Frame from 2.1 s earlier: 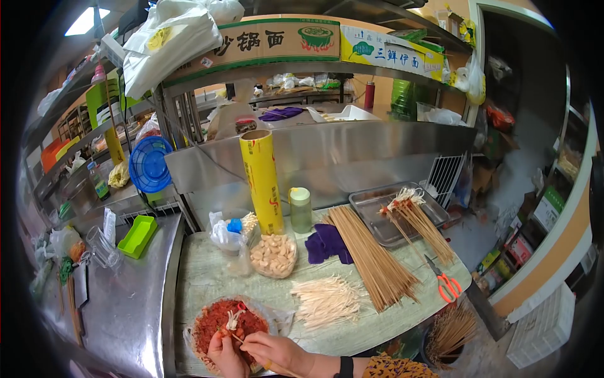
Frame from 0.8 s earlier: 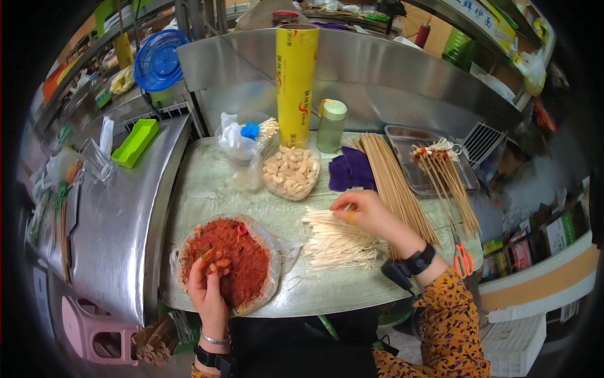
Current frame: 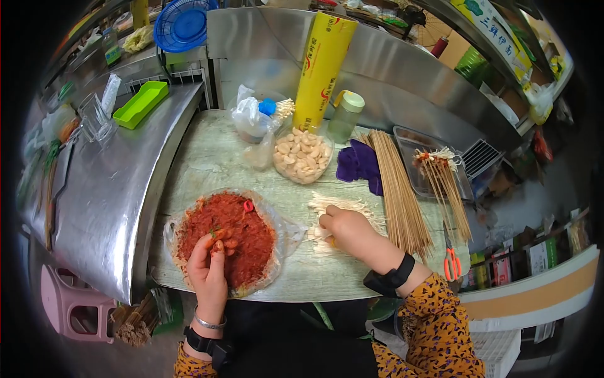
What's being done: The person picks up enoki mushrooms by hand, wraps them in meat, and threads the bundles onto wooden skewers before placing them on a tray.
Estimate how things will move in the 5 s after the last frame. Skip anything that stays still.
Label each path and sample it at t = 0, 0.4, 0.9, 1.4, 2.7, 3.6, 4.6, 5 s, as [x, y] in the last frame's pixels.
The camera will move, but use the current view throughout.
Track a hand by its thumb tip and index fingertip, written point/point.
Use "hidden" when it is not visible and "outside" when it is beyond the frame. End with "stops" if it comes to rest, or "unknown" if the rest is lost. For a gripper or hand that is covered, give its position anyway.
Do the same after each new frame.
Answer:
small enoki mushroom bunch: hidden [325, 227] [388, 196] [351, 234] [321, 243] [314, 273] stops
red marinated meat slice: hidden hidden hidden hidden hidden hidden [216, 198] [207, 211]
left hand: [218, 247]/[218, 234] [218, 249]/[217, 235] [219, 250]/[217, 237] [300, 261]/[297, 234] [299, 247]/[300, 237] [198, 221]/[198, 213] [215, 206]/[216, 200] [206, 222]/[217, 215]
right hand: [332, 236]/[329, 227] [333, 226]/[331, 219] [403, 186]/[403, 177] [373, 223]/[374, 217] [318, 254]/[310, 232] [318, 277]/[321, 271] stops

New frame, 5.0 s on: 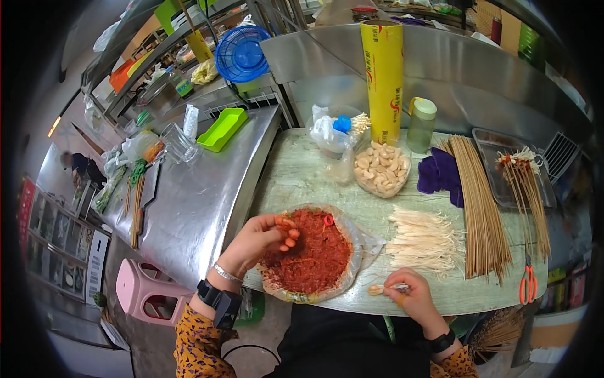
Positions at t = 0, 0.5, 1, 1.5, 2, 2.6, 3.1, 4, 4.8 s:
small enoki mushroom bunch: [384, 288] [382, 289] [379, 292] [342, 269] [343, 258] [343, 256] [339, 255] [338, 254] [331, 246]
red marinated meat slice: [286, 225] [290, 223] [303, 241] [331, 268] [329, 266] [328, 265] [325, 263] [326, 260] [321, 257]
pair of wooden skewers: hidden hidden hidden hidden hidden hidden [495, 169] [421, 251] [426, 261]
left hand: [285, 234]/[295, 228] [290, 233]/[294, 230] [299, 243]/[305, 240] [329, 269]/[340, 266] [325, 267]/[330, 258] [323, 265]/[327, 256] [321, 263]/[326, 256] [320, 265]/[324, 252] [315, 262]/[319, 247]
right hand: [386, 292]/[390, 288] [385, 293]/[388, 287] [383, 295]/[385, 289] [349, 276]/[350, 271] [426, 230]/[428, 219] [485, 211]/[488, 213] [494, 196]/[494, 199] [401, 245]/[386, 247] [405, 250]/[390, 253]

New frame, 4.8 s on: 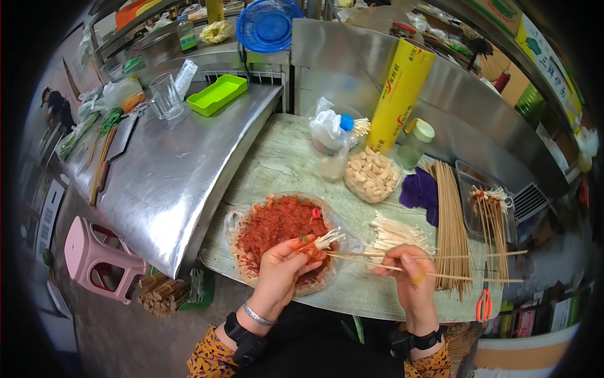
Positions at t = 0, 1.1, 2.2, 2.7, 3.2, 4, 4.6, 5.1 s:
small enoki mushroom bunch: [326, 240] [322, 235] [321, 238] [324, 242] [324, 240] [327, 238] [315, 215] [491, 192]
red marinated meat slice: [312, 249] [310, 247] [308, 250] [310, 251] [311, 252] [315, 249] [304, 232] [490, 199]
pair of wooden skewers: [423, 266] [401, 270] [410, 295] [416, 302] [413, 294] [370, 312] [396, 277] [494, 231]
left hand: [307, 254]/[312, 239] [304, 252]/[309, 240] [303, 256]/[305, 241] [305, 258]/[307, 242] [304, 258]/[307, 244] [311, 260]/[314, 242] [275, 241]/[276, 221] [294, 251]/[288, 227]
right hand: [405, 254]/[389, 255] [389, 263]/[375, 260] [394, 281]/[379, 278] [382, 279]/[371, 277] [395, 276]/[380, 274] [353, 296]/[349, 288] [401, 282]/[394, 275] [505, 220]/[502, 215]

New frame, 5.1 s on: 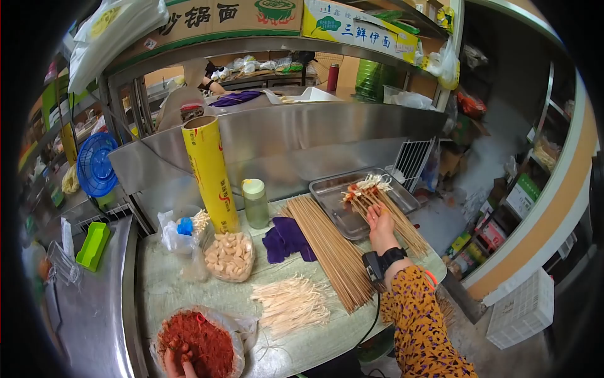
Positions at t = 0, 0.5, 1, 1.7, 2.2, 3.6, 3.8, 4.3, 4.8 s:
small enoki mushroom bunch: hidden hidden [267, 311] [298, 270] [247, 349] [278, 348] stops
left hand: [187, 361]/[174, 346] [186, 361]/[174, 346] [187, 363]/[180, 349] [186, 362]/[180, 351] [246, 359]/[241, 346] [170, 370]/[172, 362] [163, 367]/[164, 364] [158, 343]/[152, 341] [166, 361]/[164, 355]
right hand: [383, 204]/[378, 201] [311, 262]/[308, 260] [272, 314]/[268, 308] [300, 261]/[298, 257] [245, 353]/[235, 350] [281, 348]/[280, 343] stops

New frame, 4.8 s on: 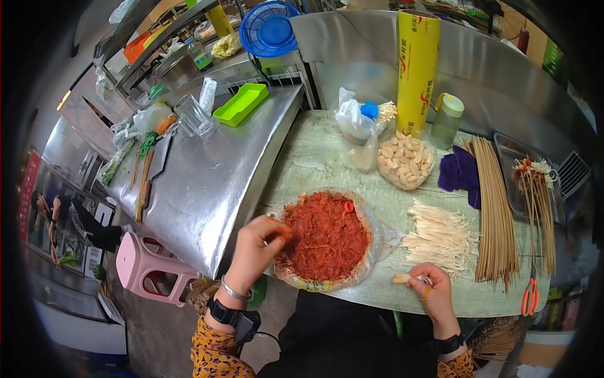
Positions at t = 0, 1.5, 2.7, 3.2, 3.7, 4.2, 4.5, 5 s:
small enoki mushroom bunch: [409, 279] [409, 279] [363, 278] [365, 252] [359, 243] [354, 238] [346, 226] [347, 234]
red marinated meat slice: [286, 234] [301, 224] [329, 242] [345, 251] [346, 242] [340, 239] [332, 231] [331, 241]
pair of wooden skewers: hidden hidden hidden hidden hidden hidden [457, 227] [433, 278]
left hand: [283, 238]/[284, 231] [299, 246]/[310, 216] [332, 247]/[341, 237] [343, 256]/[348, 250] [345, 248]/[348, 236] [338, 244]/[339, 232] [330, 236]/[336, 227] [332, 247]/[334, 231]
right hand: [410, 282]/[413, 276] [411, 283]/[414, 278] [377, 280]/[379, 272] [381, 255]/[386, 246] [500, 217]/[505, 215] [518, 212]/[517, 213] [468, 226]/[465, 218] [393, 267]/[383, 269]

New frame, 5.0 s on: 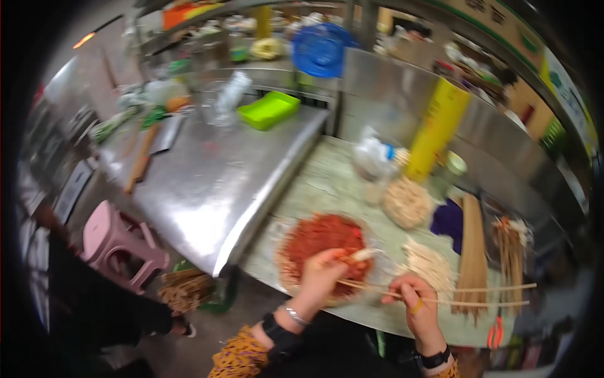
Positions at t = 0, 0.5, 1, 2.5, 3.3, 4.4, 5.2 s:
small enoki mushroom bunch: [361, 255] [371, 260] [371, 262] [351, 241] [419, 220] hidden hidden
red marinated meat slice: [346, 259] [356, 263] [357, 269] [344, 256] [410, 231] hidden hidden
pair of wooden skewers: [436, 296] [442, 269] [461, 262] [402, 325] [462, 292] hidden hidden
left hand: [346, 264]/[350, 251] [348, 269]/[356, 260] [351, 269]/[361, 259] [336, 257]/[341, 244] [332, 246]/[331, 224] [338, 258]/[345, 243] [335, 259]/[343, 251]
right hand: [405, 286]/[395, 287] [435, 258]/[420, 261] [433, 253]/[421, 258] [379, 300]/[378, 292] [468, 294]/[461, 287] [444, 221]/[445, 215] [449, 222]/[446, 221]

